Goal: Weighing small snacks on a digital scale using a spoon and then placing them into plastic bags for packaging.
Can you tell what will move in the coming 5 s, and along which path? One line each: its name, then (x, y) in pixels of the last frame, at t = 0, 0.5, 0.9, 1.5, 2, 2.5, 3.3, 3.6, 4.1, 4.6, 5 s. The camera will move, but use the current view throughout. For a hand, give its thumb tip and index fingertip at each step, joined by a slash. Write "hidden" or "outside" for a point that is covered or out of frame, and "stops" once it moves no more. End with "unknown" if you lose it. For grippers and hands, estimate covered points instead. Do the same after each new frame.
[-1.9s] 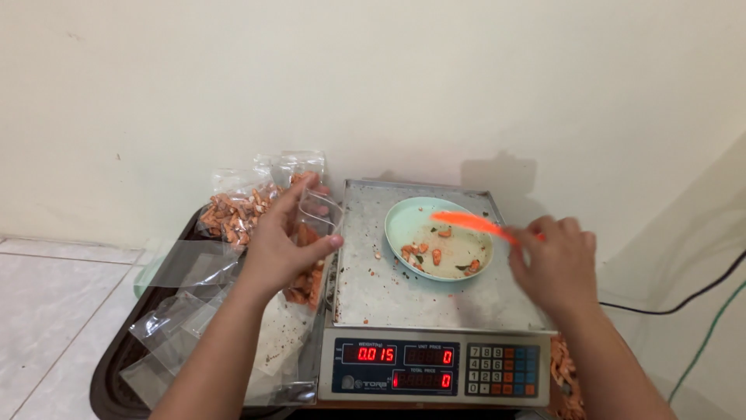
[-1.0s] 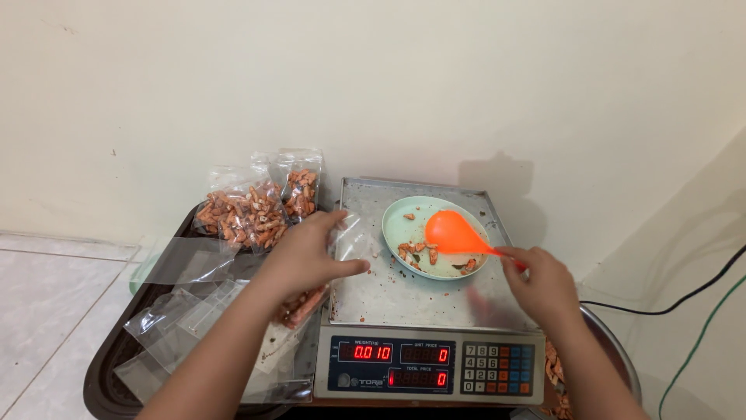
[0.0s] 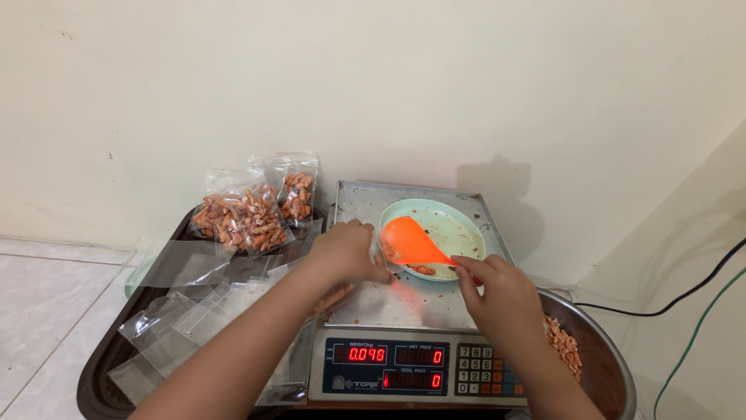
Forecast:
orange plastic spoon: (420, 245) (427, 207) (486, 243) (437, 251) (437, 240) (422, 216) (424, 228) (431, 254) (438, 235) (441, 205) (404, 242)
clear plastic snack bag: (347, 274) (348, 251) (342, 268) (341, 277) (350, 271) (358, 253) (341, 260) (348, 263) (353, 264) (349, 241) (302, 259)
left hand: (388, 283)/(366, 243) (383, 254)/(360, 198) (374, 280)/(358, 224) (382, 283)/(366, 228) (390, 277)/(372, 225) (394, 259)/(372, 198) (369, 275)/(352, 219) (375, 283)/(363, 223) (380, 282)/(367, 222) (381, 245)/(359, 189) (324, 241)/(305, 201)
right hand: (460, 272)/(456, 262) (470, 255)/(472, 252) (534, 262)/(528, 252) (481, 270)/(472, 262) (485, 257)/(478, 252) (473, 260)/(465, 239) (465, 252)/(460, 242) (473, 279)/(467, 269) (485, 263)/(480, 256) (483, 268)/(481, 245) (444, 292)/(439, 270)

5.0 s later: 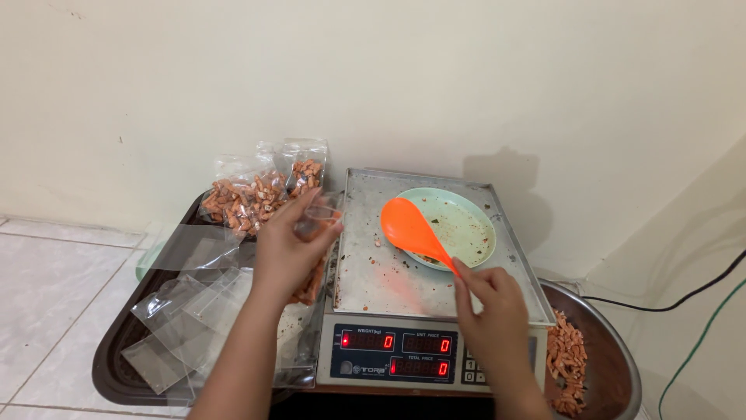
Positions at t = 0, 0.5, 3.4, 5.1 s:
orange plastic spoon: (417, 233) (483, 235) (647, 315) (548, 328)
clear plastic snack bag: (315, 247) (286, 258) (286, 202) (286, 202)
left hand: (337, 230)/(320, 190) (285, 239)/(248, 203) (321, 256)/(315, 250) (211, 281)/(223, 272)
right hand: (457, 285)/(453, 262) (510, 301)/(515, 278) (648, 384)/(649, 366) (564, 343)/(563, 344)

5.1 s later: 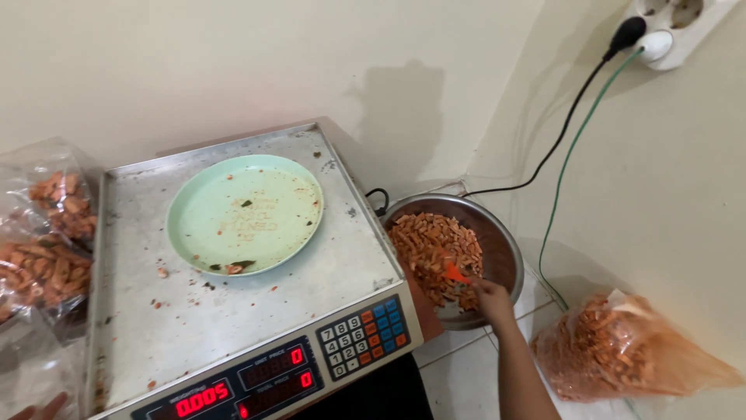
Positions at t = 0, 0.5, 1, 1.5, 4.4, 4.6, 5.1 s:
orange plastic spoon: (455, 273) (451, 185) (275, 203) (263, 182) (480, 218) (460, 180) (267, 200)
left hand: (18, 394)/(36, 371) outside/(50, 419) outside outside (83, 419)/(83, 393) outside/(80, 395) outside
right hand: (473, 284)/(474, 283) (507, 216)/(501, 209) (347, 226)/(334, 211) (335, 225)/(325, 204) (511, 248)/(509, 242) (507, 216)/(504, 206) (333, 233)/(324, 214)

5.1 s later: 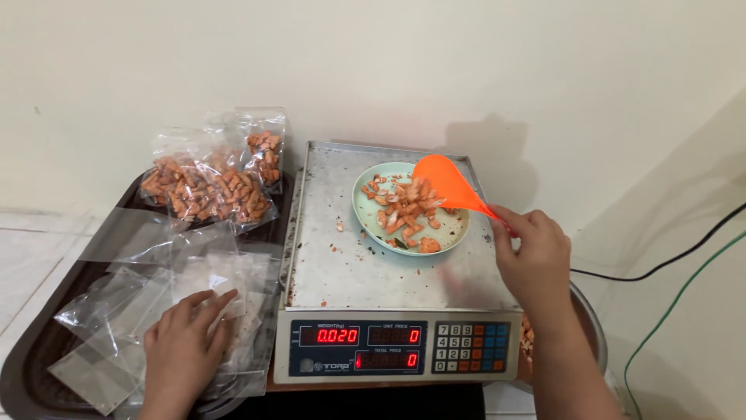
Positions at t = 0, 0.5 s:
orange plastic spoon: (455, 188) (475, 178)
right hand: (498, 226)/(493, 210) (513, 232)/(510, 205)

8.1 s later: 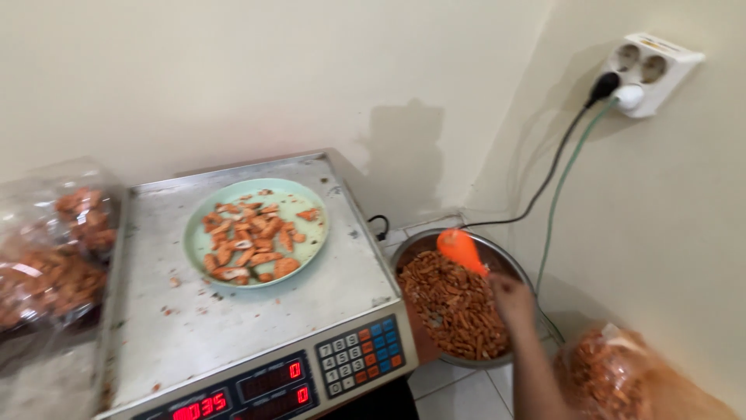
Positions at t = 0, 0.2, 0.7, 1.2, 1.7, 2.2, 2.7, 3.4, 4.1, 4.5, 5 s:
orange plastic spoon: (465, 253) (455, 203) (346, 181) (477, 295) (521, 306) hidden hidden (369, 218) (329, 227) (317, 247) (309, 238)
clear plastic snack bag: hidden hidden hidden hidden hidden outside outside outside (19, 408) (41, 380) (112, 347)
right hand: (497, 277)/(493, 286) (496, 239)/(495, 238) (399, 232)/(396, 209) (500, 320)/(507, 318) (540, 347)/(545, 345) unknown

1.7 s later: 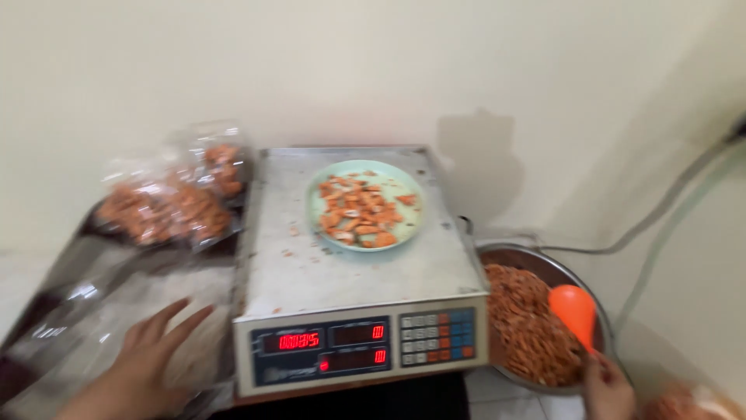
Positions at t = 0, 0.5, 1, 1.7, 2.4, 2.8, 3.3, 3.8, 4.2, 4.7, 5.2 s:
orange plastic spoon: (577, 316) hidden hidden (459, 192) (424, 194) (408, 211) (405, 201) (374, 190) (350, 192) (364, 161) (408, 196)
clear plastic snack bag: hidden (202, 327) (190, 322) (185, 305) (187, 286) (208, 266) (258, 252) (301, 230) (307, 229) (303, 229) (283, 208)
left hand: (177, 395)/(208, 312) (172, 377)/(224, 286) (210, 342)/(202, 273) (224, 332)/(185, 240) (223, 304)/(190, 219) (248, 291)/(210, 221) (293, 281)/(275, 203) (330, 254)/(303, 181) (338, 254)/(305, 177) (338, 243)/(298, 167) (301, 232)/(276, 162)

